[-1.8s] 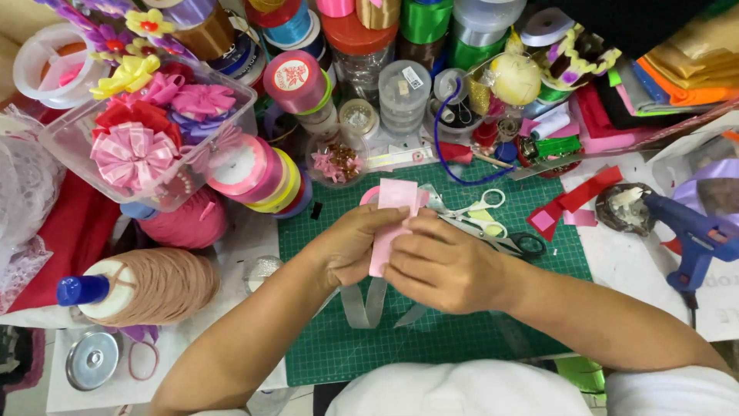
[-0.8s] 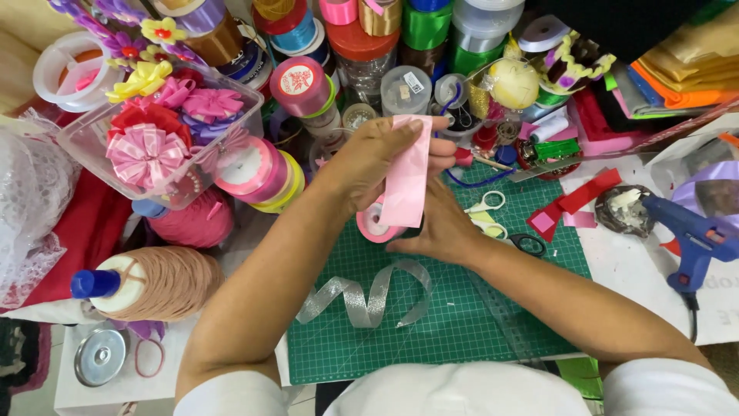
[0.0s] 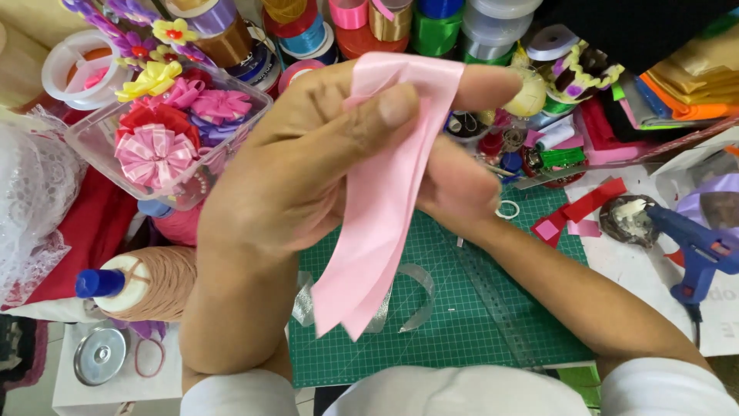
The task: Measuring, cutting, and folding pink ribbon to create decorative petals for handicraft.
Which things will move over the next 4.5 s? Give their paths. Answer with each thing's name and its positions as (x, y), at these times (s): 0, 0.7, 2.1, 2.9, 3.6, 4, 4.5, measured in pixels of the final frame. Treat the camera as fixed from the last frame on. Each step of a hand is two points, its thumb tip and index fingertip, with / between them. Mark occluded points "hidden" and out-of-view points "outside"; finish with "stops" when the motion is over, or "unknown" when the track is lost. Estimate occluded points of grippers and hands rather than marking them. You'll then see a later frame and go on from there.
long pink ribbon strip: (387, 173) (431, 194) (403, 219) (400, 226) (405, 232) stops
pink ribbon roll: (403, 200) (420, 174) stops
black-handled scissors: (514, 250) (514, 250) (510, 271) (478, 267) stops
left hand: (411, 104)/(501, 80) (420, 210)/(438, 210) (407, 224)/(422, 228) (404, 230)/(436, 202) (407, 237)/(441, 210) stops
right hand: (411, 198)/(433, 184) (464, 205)/(462, 179) (531, 294)/(530, 276) (488, 299)/(476, 282) (492, 293)/(478, 279) (491, 293)/(479, 283) (486, 291)/(480, 285)

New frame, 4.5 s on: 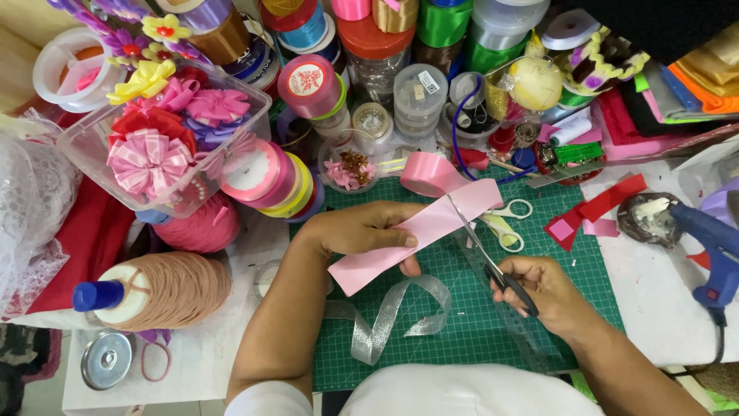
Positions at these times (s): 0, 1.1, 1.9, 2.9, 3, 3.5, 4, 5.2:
long pink ribbon strip: (412, 233) (412, 233) (412, 233) (386, 212) (384, 201) (359, 168) (405, 166) (441, 174)
black-handled scissors: (491, 266) (493, 271) (498, 273) (583, 269) stops
clear plastic ruler: (502, 300) (502, 300) (502, 300) (502, 300) (496, 290) (517, 268) (522, 238) (478, 208)
left hand: (413, 240)/(449, 212) (410, 243)/(447, 220) (413, 245)/(446, 224) (402, 171)/(418, 168) (397, 163)/(432, 181) (331, 124)/(363, 118) (307, 132)/(406, 112) (430, 131)/(465, 118)
right hand: (497, 294)/(491, 287) (493, 293)/(497, 294) (495, 293)/(499, 298) (504, 291)/(523, 264) (488, 301)/(506, 268) (563, 312)/(557, 288) (545, 277)/(549, 255) (475, 226)/(495, 199)

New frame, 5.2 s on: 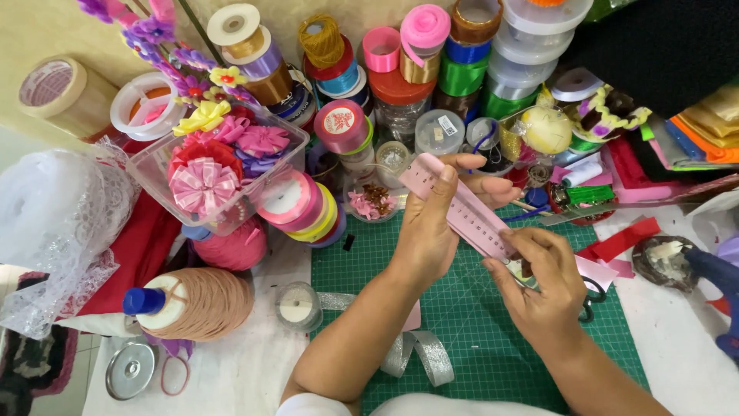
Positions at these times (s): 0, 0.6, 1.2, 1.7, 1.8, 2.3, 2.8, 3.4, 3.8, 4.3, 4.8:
long pink ribbon strip: (458, 208) (446, 200) (450, 201) (446, 197) (432, 191) (396, 182) (414, 150) (477, 191) (480, 199) (473, 210) (473, 213)
clear plastic ruler: (491, 237) (476, 240) (481, 241) (477, 240) (484, 253) (479, 305) (481, 299) stops
left hand: (450, 170)/(481, 161) (427, 153)/(459, 153) (430, 152)/(460, 153) (428, 152)/(457, 149) (414, 148)/(441, 143) (362, 138)/(391, 125) (398, 152)/(417, 126) (469, 197)/(486, 183) (463, 194)/(485, 188) (476, 195)/(470, 172) (472, 188)/(467, 177)
right hand: (489, 257)/(507, 233) (497, 272)/(508, 227) (497, 274)/(506, 233) (500, 271)/(505, 230) (500, 273)/(501, 231) (494, 289)/(480, 261) (465, 189)/(458, 185) (496, 188)/(494, 190) (494, 188)/(507, 171) (477, 194)/(487, 178) (475, 184)/(479, 185)

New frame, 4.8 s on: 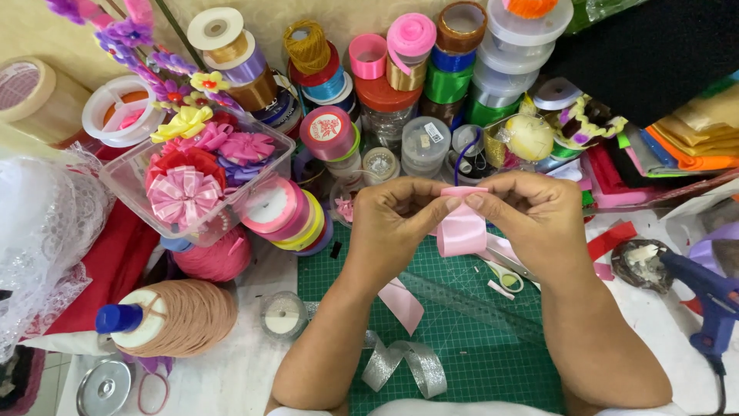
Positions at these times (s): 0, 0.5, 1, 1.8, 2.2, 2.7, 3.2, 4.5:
long pink ribbon strip: (462, 223) (463, 224) (450, 204) (432, 191) (426, 185) (431, 179) (437, 174) (439, 240)
left hand: (461, 199)/(456, 187) (463, 203)/(459, 181) (441, 183)/(436, 171) (415, 168)/(407, 156) (406, 162)/(396, 154) (401, 162)/(391, 153) (405, 164)/(395, 156) (448, 231)/(459, 181)
right hand: (464, 194)/(468, 194) (466, 190)/(469, 193) (440, 214)/(447, 202) (424, 224)/(443, 236) (441, 205)/(443, 218) (424, 231)/(434, 224) (456, 194)/(457, 199) (455, 202)/(443, 203)

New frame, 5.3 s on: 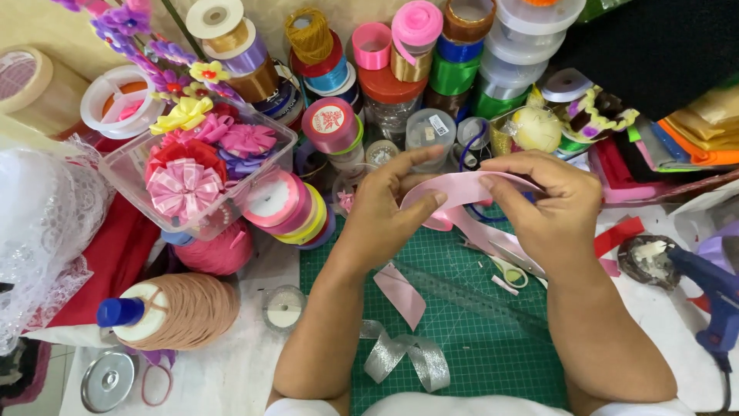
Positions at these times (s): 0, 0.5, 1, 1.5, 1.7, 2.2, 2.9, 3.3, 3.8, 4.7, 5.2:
long pink ribbon strip: (464, 187) (445, 192) (428, 189) (425, 189) (423, 189) (421, 189) (418, 187) (418, 186) (439, 192) (454, 201) (455, 212)
left hand: (442, 197)/(443, 149) (425, 186)/(427, 137) (408, 179)/(407, 123) (407, 178)/(404, 122) (406, 179)/(402, 123) (405, 177)/(398, 123) (402, 175)/(396, 123) (421, 170)/(394, 117) (438, 185)/(415, 120) (449, 195)/(426, 120) (446, 200)/(434, 136)
right hand: (484, 175)/(484, 166) (458, 177)/(452, 178) (445, 184)/(433, 178) (444, 188)/(432, 181) (443, 188)/(429, 180) (448, 187)/(427, 176) (444, 186)/(424, 176) (440, 188)/(420, 173) (450, 190)/(454, 181) (453, 206)/(455, 197) (461, 192)/(464, 183)

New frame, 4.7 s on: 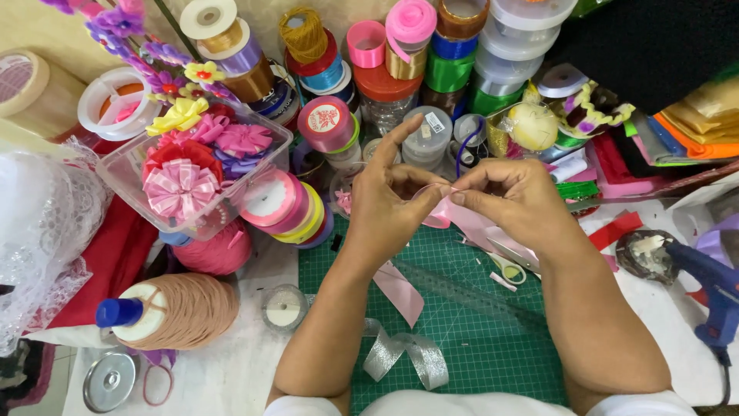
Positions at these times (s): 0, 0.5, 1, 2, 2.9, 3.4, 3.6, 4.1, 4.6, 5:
long pink ribbon strip: (449, 196) (451, 208) (456, 218) (440, 157) (465, 159) (469, 159) (469, 159) (470, 159) (474, 159) (480, 156)
left hand: (444, 191)/(419, 116) (441, 196)/(429, 132) (450, 214)/(445, 142) (430, 162)/(429, 146) (438, 176)/(451, 150) (458, 182)/(456, 154) (453, 178)/(455, 154) (453, 177)/(453, 152) (459, 180)/(461, 159) (457, 174)/(439, 131)
right hand: (448, 201)/(451, 193) (457, 187)/(459, 179) (457, 198)/(458, 192) (433, 192)/(436, 195) (468, 166)/(474, 165) (470, 165)/(478, 164) (467, 167)/(477, 161) (464, 167)/(484, 152) (472, 161)/(491, 157) (478, 158)/(499, 155)

